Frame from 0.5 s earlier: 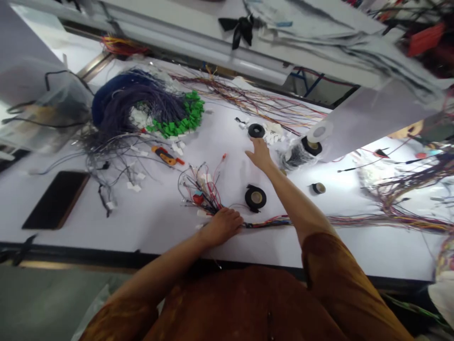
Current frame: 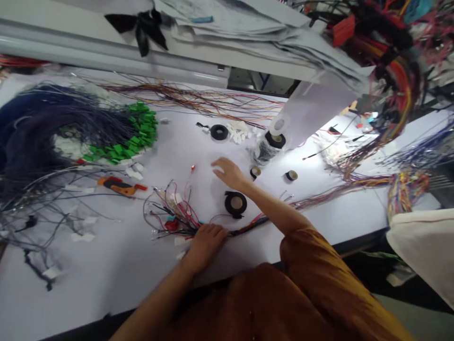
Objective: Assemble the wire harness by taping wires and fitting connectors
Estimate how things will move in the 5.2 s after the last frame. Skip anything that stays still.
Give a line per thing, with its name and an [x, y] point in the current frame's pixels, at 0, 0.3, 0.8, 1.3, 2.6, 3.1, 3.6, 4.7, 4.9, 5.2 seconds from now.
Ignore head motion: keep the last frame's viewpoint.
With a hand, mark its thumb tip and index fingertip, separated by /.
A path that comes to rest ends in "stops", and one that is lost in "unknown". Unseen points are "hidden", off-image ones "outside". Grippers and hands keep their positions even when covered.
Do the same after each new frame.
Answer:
long multicolored wire harness: [264, 219] [284, 207] [273, 214] [275, 211] [288, 222] [288, 222] [288, 222] [285, 214] [285, 214] [294, 217]
slim black cutter: hidden hidden [252, 157] [252, 161] [250, 226] [244, 226] [248, 234] hidden hidden [266, 233]
left hand: [224, 237]/[227, 233] [225, 230]/[224, 228] [227, 233]/[224, 231] [226, 232]/[224, 228] [235, 214]/[228, 216] [236, 212]/[231, 214] [236, 220]/[229, 223] [229, 231]/[225, 229] [229, 231]/[225, 229] [237, 236]/[231, 227]
right hand: [213, 171]/[209, 167] [242, 212]/[238, 212] [252, 165]/[254, 158] [250, 153]/[250, 153] [240, 213]/[236, 211] [239, 224]/[237, 229] [247, 223]/[240, 220] [245, 227]/[237, 228] [253, 227]/[244, 228] [256, 215]/[249, 216]

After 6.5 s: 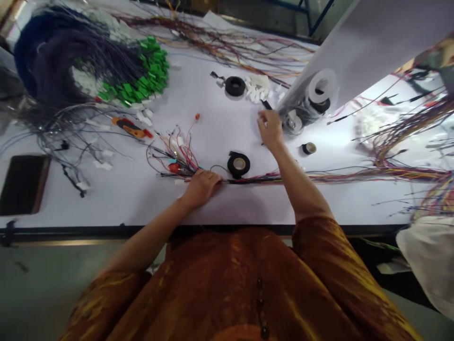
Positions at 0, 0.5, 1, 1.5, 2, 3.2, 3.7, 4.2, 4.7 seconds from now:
long multicolored wire harness: [277, 177] [283, 184] [286, 186] [286, 187] [286, 188] [248, 190] [248, 190] [248, 190] [281, 186]
left hand: [219, 184]/[221, 183] [226, 174]/[221, 173] [228, 172]/[219, 170] [227, 168]/[221, 170] [227, 170]/[221, 172] [154, 104]/[158, 75] outside [226, 164]/[228, 159] [211, 179]/[216, 165]
right hand: [259, 126]/[255, 121] [235, 179]/[233, 175] [234, 178]/[230, 177] [234, 176]/[235, 177] [239, 185]/[237, 188] outside outside [237, 199]/[235, 197] [279, 175]/[274, 173]

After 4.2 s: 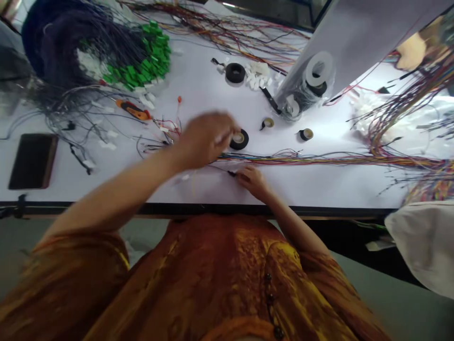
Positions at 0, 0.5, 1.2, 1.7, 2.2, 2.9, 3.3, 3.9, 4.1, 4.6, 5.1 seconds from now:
long multicolored wire harness: [280, 160] [275, 159] [287, 160] [285, 168] [274, 172] [283, 173] [279, 166] [273, 158] [274, 159] [274, 152] [274, 151]
bunch of black wires: hidden hidden hidden hidden hidden hidden hidden [266, 144] [249, 157] [256, 124] [252, 98]
left hand: [227, 140]/[228, 136] [212, 161]/[217, 148] [216, 162]/[220, 156] [221, 157]/[221, 155] [219, 162]/[223, 160] [224, 162]/[225, 160] [219, 158]/[224, 157] [215, 171]/[230, 166] [225, 187]/[235, 184] [194, 167]/[190, 164] [231, 158]/[235, 145]
right hand: [237, 179]/[235, 178] [278, 158]/[273, 157] [300, 165]/[295, 160] [301, 173]/[301, 172] [275, 171]/[274, 152] [287, 180]/[286, 175] [282, 165]/[284, 150] [274, 147]/[270, 145] [262, 153]/[261, 152] [282, 125]/[277, 123] [296, 106]/[286, 104]

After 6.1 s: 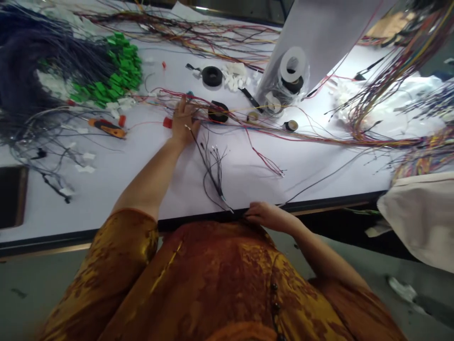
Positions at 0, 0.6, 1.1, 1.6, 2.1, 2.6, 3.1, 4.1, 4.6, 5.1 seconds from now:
bunch of black wires: [216, 187] [212, 183] [212, 183] [212, 183] [212, 183] [212, 183] [212, 183] [212, 183] [216, 188] [203, 188]
red wire with white connector: [249, 138] [241, 86] [233, 86] [283, 48] [242, 158] [249, 183] [249, 183] [249, 183] [259, 190] [252, 126]
left hand: [201, 121]/[195, 107] [146, 110]/[147, 110] [218, 115]/[223, 101] [198, 123]/[195, 113] [191, 90]/[188, 95] [205, 104]/[209, 100] [215, 94]/[213, 93] unknown
right hand: [248, 214]/[245, 215] [241, 85]/[239, 91] [243, 73]/[242, 86] [316, 45]/[305, 52] [239, 157]/[239, 162] [215, 96]/[219, 99] [221, 81]/[222, 95] [233, 162]/[229, 165] [268, 190]/[263, 179] [246, 130]/[248, 128]

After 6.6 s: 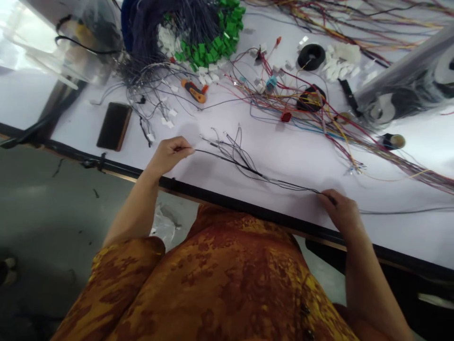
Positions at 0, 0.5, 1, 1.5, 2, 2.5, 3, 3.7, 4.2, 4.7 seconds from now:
bunch of black wires: [255, 172] [256, 159] [261, 164] [261, 164] [261, 164] [254, 162] [259, 159] [264, 156] [262, 160] [266, 158]
red wire with white connector: [325, 129] [325, 129] [333, 127] [315, 160] [295, 195] [278, 195] [272, 200] stops
thin gray branched wire: [243, 153] [245, 144] [241, 136] [240, 138] [239, 139] [238, 141] [242, 139] [249, 139] [291, 144] [291, 146]
left hand: [193, 151]/[189, 154] [193, 143]/[189, 144] [290, 145]/[285, 143] [302, 129]/[299, 136] [258, 154]/[251, 142] [218, 190]/[216, 187] [287, 189]/[286, 184] [302, 178]/[300, 180] [295, 177]/[300, 176] [297, 175]/[301, 178]
right hand: [319, 196]/[321, 200] [329, 181]/[324, 181] [339, 133]/[334, 133] [329, 200]/[329, 206] [331, 236]/[332, 242] [311, 187]/[309, 187] [313, 181]/[310, 182] [313, 182]/[308, 182] [343, 165]/[338, 176] [341, 162]/[339, 181]

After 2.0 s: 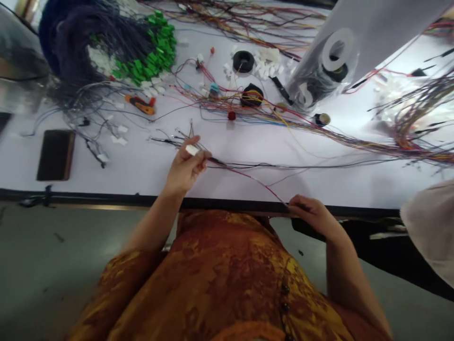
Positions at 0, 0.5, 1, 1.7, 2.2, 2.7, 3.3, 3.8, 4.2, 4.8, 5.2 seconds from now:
bunch of black wires: [216, 161] [210, 159] [214, 156] [218, 153] [216, 156] [218, 153] [209, 163] [192, 160] [196, 157] [200, 166] [203, 160]
red wire with white connector: [255, 180] [246, 186] [241, 191] stops
thin gray branched wire: [190, 142] [190, 143] [194, 141] [201, 140] [239, 137] [237, 139] [242, 141] [230, 145] stops
left hand: [204, 151]/[197, 142] [183, 194]/[181, 192] [242, 176]/[242, 173] [255, 164]/[254, 166] [250, 164]/[254, 163] [250, 162]/[252, 164] [157, 150]/[165, 153] [130, 153]/[140, 150] [143, 152]/[148, 155] [134, 153]/[129, 153] [144, 159]/[145, 161]
right hand: [286, 206]/[289, 211] [265, 170]/[263, 170] [265, 164]/[264, 166] [265, 165]/[263, 167] [283, 145]/[283, 156] [277, 143]/[283, 159] [266, 148]/[275, 149] [213, 166]/[214, 170] [213, 160]/[215, 167] [220, 168]/[217, 169] [231, 154]/[227, 162]

